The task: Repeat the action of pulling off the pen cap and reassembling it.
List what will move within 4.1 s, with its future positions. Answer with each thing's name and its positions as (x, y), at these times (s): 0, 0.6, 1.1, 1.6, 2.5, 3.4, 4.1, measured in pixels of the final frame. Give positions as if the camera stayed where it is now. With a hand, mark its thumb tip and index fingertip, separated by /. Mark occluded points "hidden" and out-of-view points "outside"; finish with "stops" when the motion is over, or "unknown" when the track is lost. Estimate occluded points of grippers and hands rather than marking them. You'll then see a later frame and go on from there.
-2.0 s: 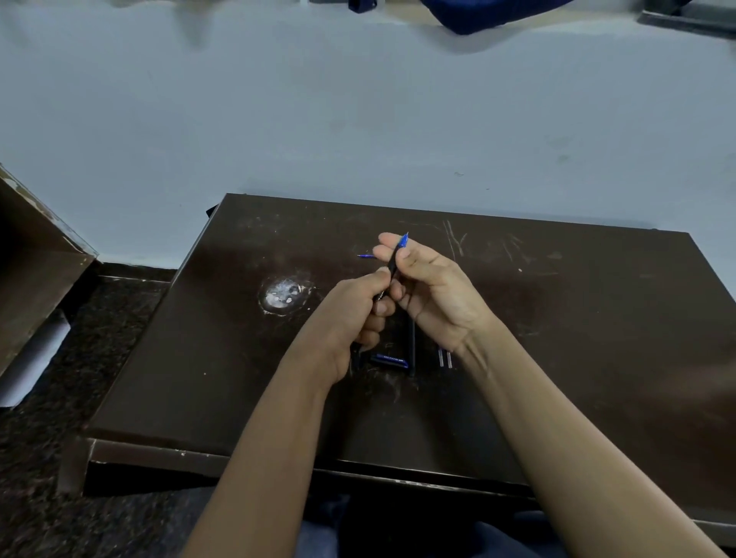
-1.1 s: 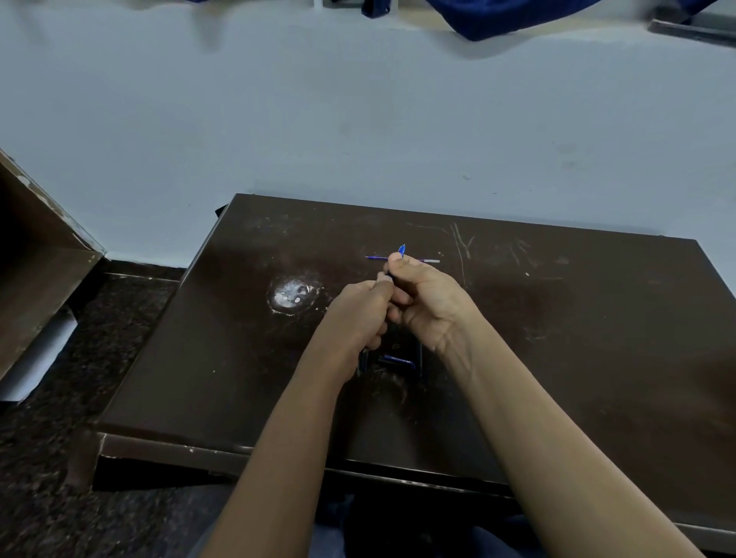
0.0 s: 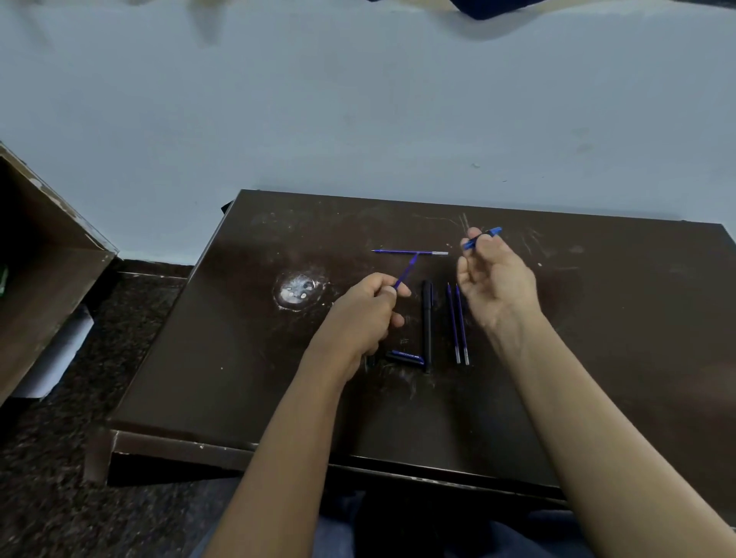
black pen grip with blue tip: (482, 237) (394, 341) (402, 348) stops
blue ink refill: (405, 273) (374, 256) (373, 266) (403, 203) (363, 242) stops
left hand: (388, 283)/(411, 290) (368, 273)/(391, 273) (380, 279)/(398, 284) (377, 280)/(399, 286) (377, 277)/(401, 281) stops
right hand: (470, 239)/(471, 229) (404, 338)/(394, 332) (393, 268)/(387, 266) (427, 189)/(424, 185) (400, 241)/(392, 244) (395, 246)/(394, 246) (394, 244)/(394, 245)

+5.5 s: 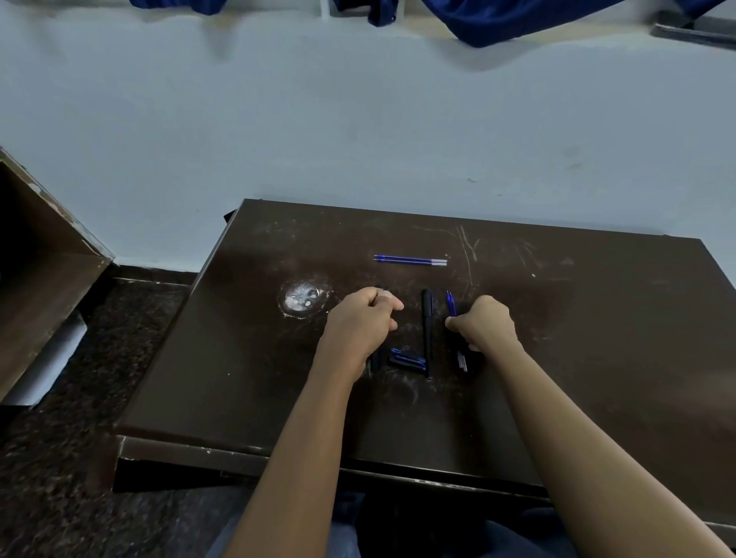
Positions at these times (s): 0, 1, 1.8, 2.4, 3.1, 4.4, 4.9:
black pen barrel: hidden (377, 283) (377, 283) (377, 286) (378, 288) (395, 283) (395, 281)
black pen grip with blue tip: (407, 354) (407, 354) (421, 297) (432, 249) (416, 245) (425, 261) (420, 259)
blue ink refill: (453, 322) (385, 265) (385, 265) (387, 267) (389, 269) hidden hidden
left hand: (383, 294)/(404, 302) (374, 280)/(393, 289) (369, 279)/(390, 286) (369, 281)/(386, 283) (372, 283)/(390, 286) (384, 267)/(400, 293) (388, 275)/(396, 285)
right hand: (446, 321)/(466, 322) (389, 291)/(381, 291) (399, 369)/(403, 342) (424, 249)/(422, 249) (410, 245)/(408, 241) (417, 258)/(414, 258) (410, 254)/(412, 257)

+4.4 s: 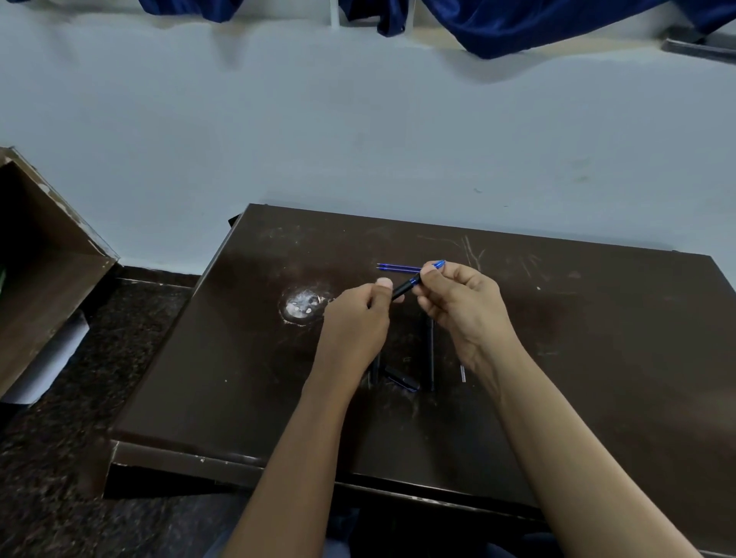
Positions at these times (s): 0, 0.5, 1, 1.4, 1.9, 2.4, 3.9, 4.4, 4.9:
black pen grip with blue tip: (428, 273) (423, 270) (431, 268) (435, 271) (436, 276) (433, 277) (428, 280) (405, 275) (402, 275)
black pen cap with blue clip: (401, 382) (401, 382) (401, 382) (401, 382) (401, 382) (401, 382) (401, 382) (411, 343) (420, 303)
left hand: (386, 278)/(401, 304) (390, 286)/(398, 295) (401, 285)/(407, 295) (394, 269)/(402, 299) (408, 290)/(413, 296) (409, 288)/(402, 288) (397, 291)/(417, 310) (371, 295)/(393, 304) (370, 291)/(387, 302)
right hand: (420, 269)/(417, 269) (413, 265)/(415, 268) (418, 263)/(420, 268) (422, 265)/(423, 272) (422, 268)/(423, 274) (421, 271)/(422, 277) (414, 276)/(411, 279) (391, 379)/(399, 361) (424, 314)/(425, 304)

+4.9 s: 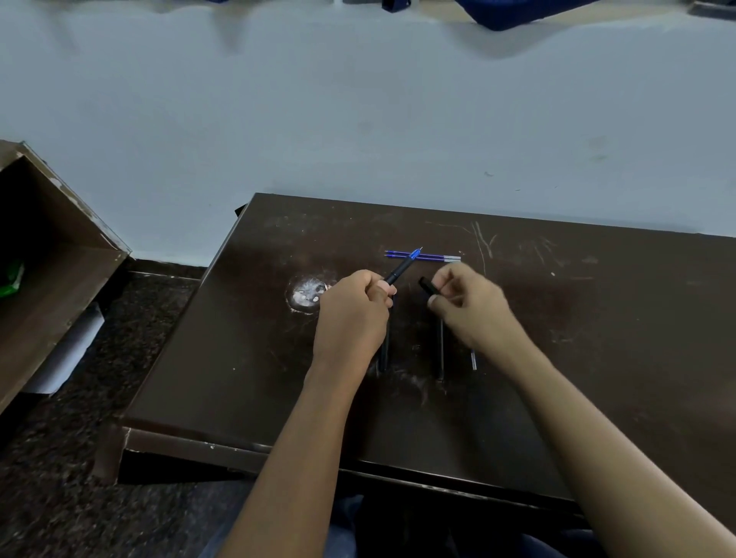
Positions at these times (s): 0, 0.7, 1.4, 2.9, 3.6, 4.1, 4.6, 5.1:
black pen barrel: (390, 281) (418, 303) (411, 314) (417, 332) (431, 315) (431, 312) (434, 324) (437, 339)
black pen cap with blue clip: (429, 288) (436, 286) (432, 311) (415, 317) (429, 301) stops
black pen barrel: (384, 351) (384, 351) (384, 351) (384, 351) (384, 351) (384, 351) (389, 340) (394, 329)
left hand: (377, 276)/(395, 287) (392, 299)/(406, 313) (393, 306)/(396, 309) (384, 314)/(384, 301) (385, 312)/(385, 301) (386, 312)/(385, 300) (382, 312)/(384, 302) (375, 309)/(379, 299)
right hand: (433, 300)/(434, 290) (438, 295)/(424, 284) (428, 314)/(414, 305) (411, 381)/(405, 340) (423, 355)/(420, 332) (424, 349)/(421, 326) (403, 345)/(389, 308) (383, 374)/(389, 361)

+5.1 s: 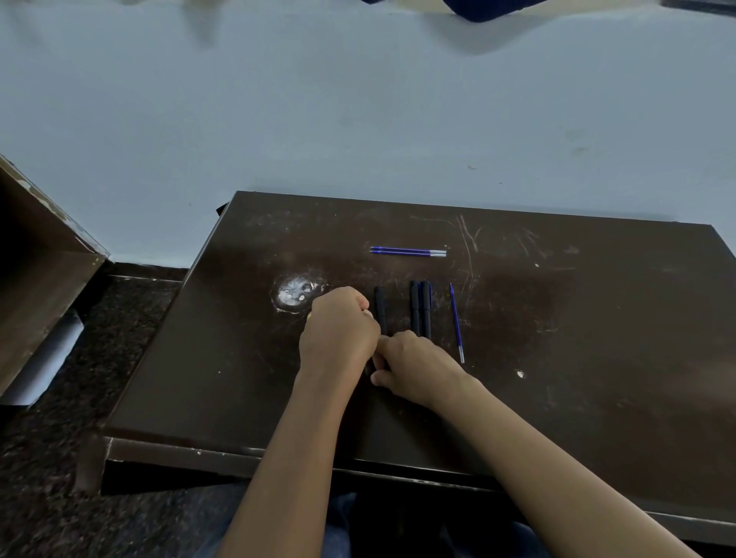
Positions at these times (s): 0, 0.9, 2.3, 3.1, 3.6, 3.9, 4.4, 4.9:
black pen barrel: (381, 326) (358, 291) (391, 299) (377, 289) (386, 286) (391, 284) (401, 280) (399, 279)
black pen cap with blue clip: (378, 299) (369, 263) (422, 279) (398, 360) stops
black pen grip with blue tip: hidden hidden (398, 293) (385, 278) (407, 281) (411, 269) (409, 260) (420, 278)
left hand: (362, 306)/(365, 296) (357, 293)/(369, 298) (385, 281)/(381, 324) (367, 292)/(381, 305) (387, 292)/(400, 319) (392, 281)/(405, 311) (401, 274)/(422, 300) (399, 284)/(403, 314)
right hand: (371, 371)/(377, 358) (391, 284)/(382, 290) (431, 273)/(422, 270) (394, 330)/(392, 331) (391, 278)/(397, 289) (397, 269)/(394, 273) (406, 258)/(394, 259) (399, 262)/(414, 312)

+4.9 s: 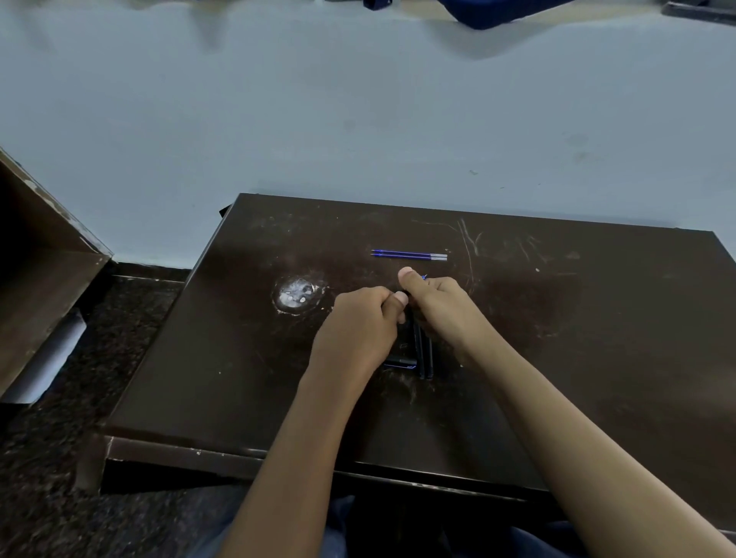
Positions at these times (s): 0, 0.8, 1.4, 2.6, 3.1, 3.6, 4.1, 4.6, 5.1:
black pen grip with blue tip: (420, 282) (404, 266) (405, 272) (411, 269) (472, 252) (394, 328) (387, 346) stops
blue ink refill: hidden hidden hidden hidden (424, 277) (403, 260) (403, 261) (431, 255) (409, 219)
left hand: (399, 287)/(402, 317) (393, 273)/(407, 307) (391, 277)/(403, 307) (391, 283)/(405, 309) (377, 293)/(395, 312) (355, 285)/(374, 298) (360, 285)/(379, 296) (376, 300)/(393, 310) (365, 282)/(380, 297)
right hand: (400, 265)/(413, 316) (405, 264)/(406, 270) (403, 276)/(391, 259) (405, 274)/(400, 255) (465, 258)/(471, 238) (409, 332)/(394, 324) (399, 342)/(386, 336) (404, 270)/(402, 262) (442, 221)/(425, 222)

